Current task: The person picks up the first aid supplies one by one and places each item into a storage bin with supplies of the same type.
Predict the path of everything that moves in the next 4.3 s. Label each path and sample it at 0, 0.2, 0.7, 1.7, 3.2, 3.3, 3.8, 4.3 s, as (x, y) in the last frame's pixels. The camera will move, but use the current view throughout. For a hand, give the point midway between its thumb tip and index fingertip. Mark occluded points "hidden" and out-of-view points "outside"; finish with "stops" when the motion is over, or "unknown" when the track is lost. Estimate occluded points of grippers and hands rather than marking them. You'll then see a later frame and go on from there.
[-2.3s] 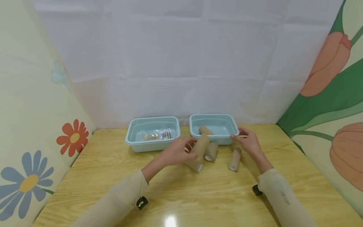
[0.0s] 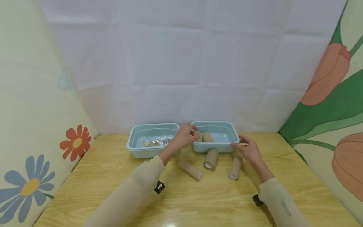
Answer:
slim tan bandage roll: (191, 170) (191, 170) (191, 170) (191, 170) (192, 170) (192, 170) (193, 169) (197, 165)
left hand: (187, 131) (188, 134) (190, 144) (183, 153) (179, 167) (180, 167) (180, 167) (184, 163)

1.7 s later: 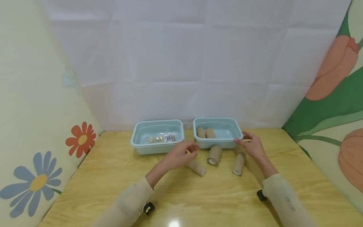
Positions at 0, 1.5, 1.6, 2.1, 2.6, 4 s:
slim tan bandage roll: (195, 166) (195, 166) (196, 166) (197, 166) (200, 161) (211, 132)
left hand: (187, 150) (183, 163) (183, 164) (184, 164) (187, 159) (199, 132)

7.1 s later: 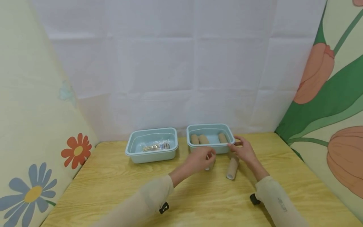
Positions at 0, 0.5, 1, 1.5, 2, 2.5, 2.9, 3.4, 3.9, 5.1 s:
thick tan bandage roll: (209, 161) (209, 161) (207, 159) (206, 158) (206, 158) (205, 159) (206, 159) (207, 157) (207, 154) (198, 138)
left hand: (203, 154) (201, 156) (196, 160) (196, 160) (194, 159) (194, 158) (195, 157) (194, 156) (194, 152) (184, 138)

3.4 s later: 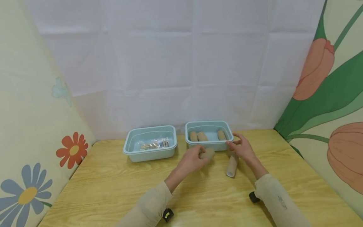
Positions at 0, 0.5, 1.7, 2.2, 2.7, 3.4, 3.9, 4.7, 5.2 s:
thick tan bandage roll: (206, 155) (207, 152) (197, 135) (196, 130) (197, 132) stops
left hand: (194, 154) (194, 150) (183, 136) (183, 130) (185, 132) (187, 130) (194, 136) (194, 139) (193, 140)

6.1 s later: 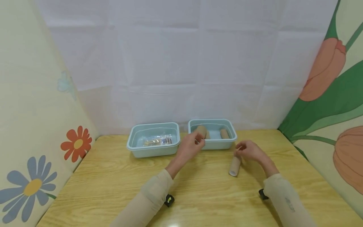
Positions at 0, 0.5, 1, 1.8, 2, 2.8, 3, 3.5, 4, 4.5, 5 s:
slim tan bandage roll: (235, 165) (237, 166) (236, 165) (237, 165) (237, 165) (235, 164) (235, 164) (233, 164) (230, 161) (229, 156) (228, 147)
left hand: (191, 139) (191, 139) (190, 137) (183, 133) stops
right hand: (223, 150) (224, 153) (227, 157) (226, 158) (227, 158) (226, 158) (225, 159) (224, 158) (222, 157) (222, 154) (221, 147)

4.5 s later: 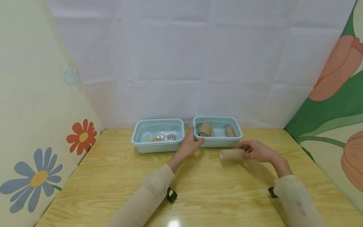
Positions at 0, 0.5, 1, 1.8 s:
slim tan bandage roll: (233, 154) (233, 145) (233, 135) (229, 126)
right hand: (226, 152) (225, 145) (226, 139) (220, 131)

